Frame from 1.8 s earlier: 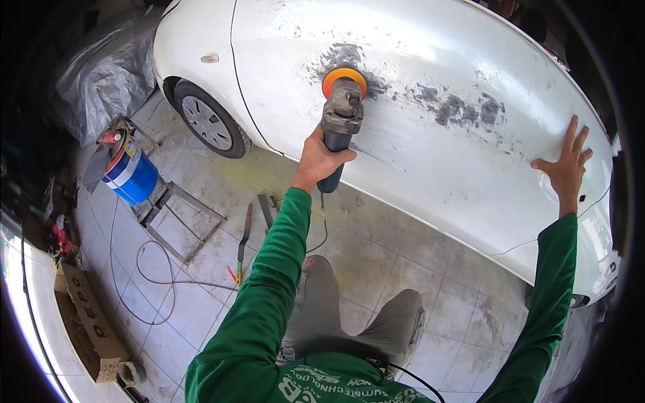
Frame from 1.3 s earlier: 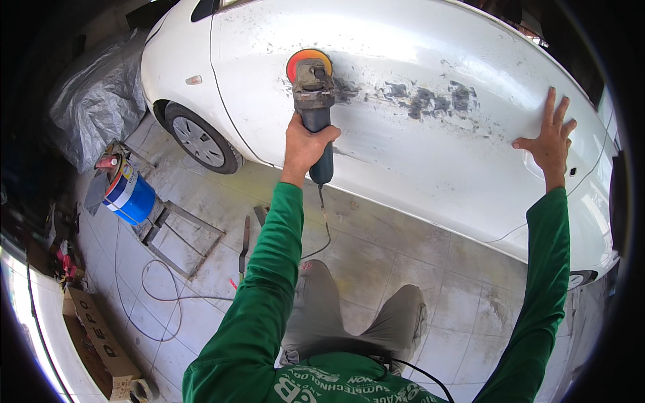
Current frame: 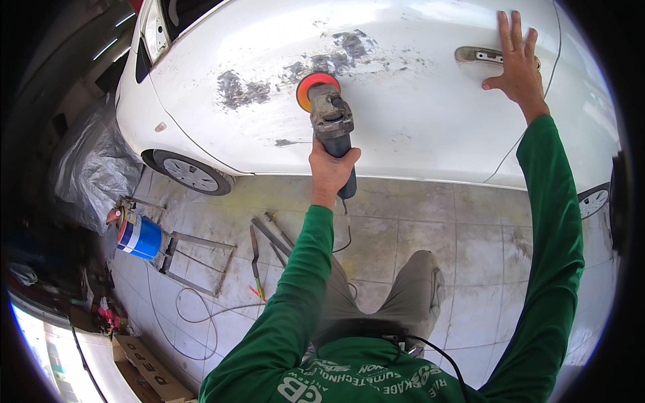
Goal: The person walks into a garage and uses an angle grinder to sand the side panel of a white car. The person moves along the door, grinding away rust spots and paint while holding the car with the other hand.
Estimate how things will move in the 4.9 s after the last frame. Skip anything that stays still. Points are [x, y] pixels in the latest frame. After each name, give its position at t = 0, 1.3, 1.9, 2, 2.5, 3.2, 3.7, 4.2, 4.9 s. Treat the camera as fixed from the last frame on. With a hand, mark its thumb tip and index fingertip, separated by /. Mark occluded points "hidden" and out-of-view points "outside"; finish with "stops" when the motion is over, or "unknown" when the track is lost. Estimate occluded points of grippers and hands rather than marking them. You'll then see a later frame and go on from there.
angle grinder with orange disc: [333, 126] [401, 120] [382, 109] [418, 108] [380, 104] [271, 109] [339, 92] [206, 128] [202, 110]
left hand: [357, 149]/[338, 135] [414, 147]/[394, 131] [402, 136]/[379, 121] [426, 136]/[404, 119] [404, 130]/[380, 115] [307, 108]/[293, 109] [354, 122]/[328, 100] [226, 130]/[219, 129] [220, 116]/[212, 114]
right hand: [496, 75]/[498, 13] [494, 91]/[504, 21] [494, 91]/[507, 22] [495, 91]/[506, 21] [494, 91]/[505, 21] [503, 86]/[500, 18] [499, 78]/[499, 16] outside [385, 4]/outside

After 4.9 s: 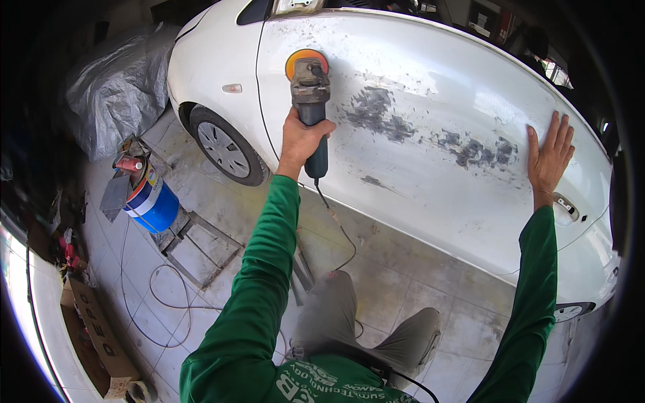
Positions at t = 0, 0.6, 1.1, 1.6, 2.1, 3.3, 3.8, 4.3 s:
angle grinder with orange disc: [310, 104] [279, 87] [275, 67] [270, 53] [283, 67] [281, 90] [295, 103] [386, 125]
left hand: [331, 124]/[318, 115] [304, 100]/[291, 94] [294, 83]/[281, 76] [292, 65]/[279, 61] [301, 84]/[288, 76] [305, 105]/[293, 98] [312, 123]/[300, 114] [398, 159]/[384, 142]

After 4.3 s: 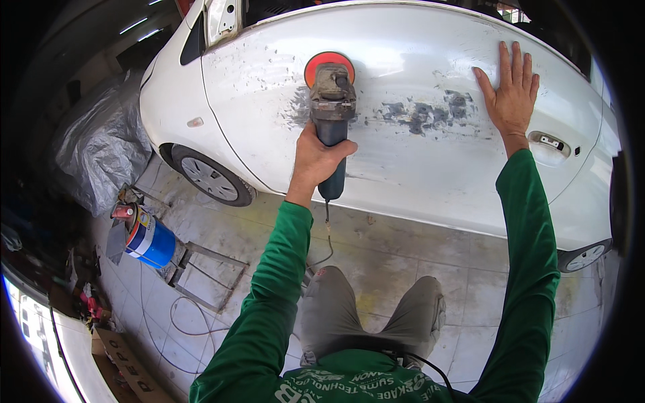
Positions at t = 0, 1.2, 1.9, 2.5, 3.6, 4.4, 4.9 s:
angle grinder with orange disc: [332, 116] [430, 126] [451, 113] [462, 69] [537, 102] [517, 141] [375, 167]
left hand: [351, 145]/[335, 132] [449, 158]/[427, 137] [470, 144]/[447, 127] [493, 99]/[460, 76] [547, 135]/[525, 101] [521, 172]/[503, 135] [396, 191]/[381, 179]
right hand: [475, 71]/[501, 41] [542, 131]/[562, 80] [534, 126]/[568, 102] [533, 145]/[565, 135] unknown

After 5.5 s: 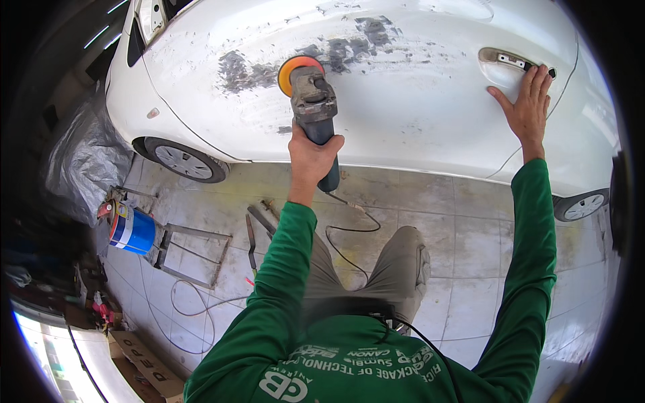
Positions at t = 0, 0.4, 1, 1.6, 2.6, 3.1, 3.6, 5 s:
angle grinder with orange disc: [315, 116] [338, 120] [322, 113] [327, 110] [333, 108] [323, 113] [324, 115] [365, 170]
left hand: [337, 137]/[317, 123] [350, 144]/[328, 125] [341, 140]/[323, 124] [350, 138]/[335, 125] [358, 135]/[344, 122] [349, 135]/[334, 123] [348, 138]/[334, 125] [367, 195]/[354, 175]
right hand: [493, 85]/[535, 64] [493, 87]/[529, 63] [494, 87]/[530, 64] [494, 87]/[530, 64] [493, 87]/[528, 64] [493, 87]/[529, 64] [493, 87]/[528, 64] [494, 113]/[530, 65]

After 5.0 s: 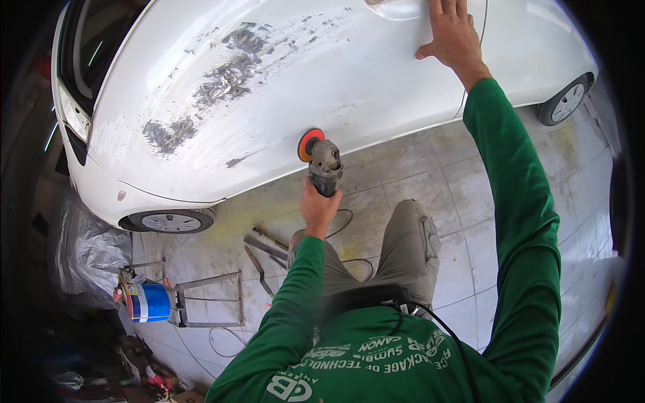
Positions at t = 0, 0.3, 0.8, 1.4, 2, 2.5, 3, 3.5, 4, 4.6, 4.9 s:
angle grinder with orange disc: [324, 167] [394, 149] [322, 173] [314, 176] [340, 154] [223, 196] [230, 177] [244, 145] [221, 197] [215, 219] [204, 201]
left hand: [336, 190]/[316, 176] [393, 171]/[379, 152] [334, 193]/[314, 183] [325, 194]/[305, 184] [345, 177]/[324, 160] [246, 196]/[235, 197] [250, 183]/[233, 177] [259, 166]/[237, 154] [238, 201]/[229, 200] [234, 222]/[226, 222] [223, 201]/[213, 203]
right hand: [423, 52]/outside [418, 53]/outside [423, 52]/outside [431, 42]/outside [433, 43]/outside [435, 42]/outside [440, 39]/outside [313, 10]/outside [276, 41]/outside [258, 165]/[232, 169] [271, 152]/[238, 152]

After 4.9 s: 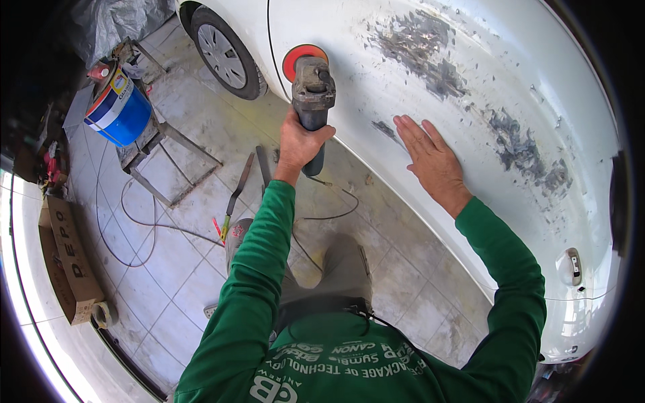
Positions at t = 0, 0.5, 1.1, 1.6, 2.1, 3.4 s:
angle grinder with orange disc: [312, 104] [311, 108] [336, 55] [356, 73] [349, 105] [358, 101]
left hand: [331, 133]/[315, 116] [330, 129]/[313, 115] [365, 86]/[347, 68] [366, 111]/[354, 88] [370, 141]/[353, 117] [386, 129]/[369, 117]
right hand: [413, 164]/[400, 128] [548, 135]/[587, 115] [534, 125]/[579, 101] unknown

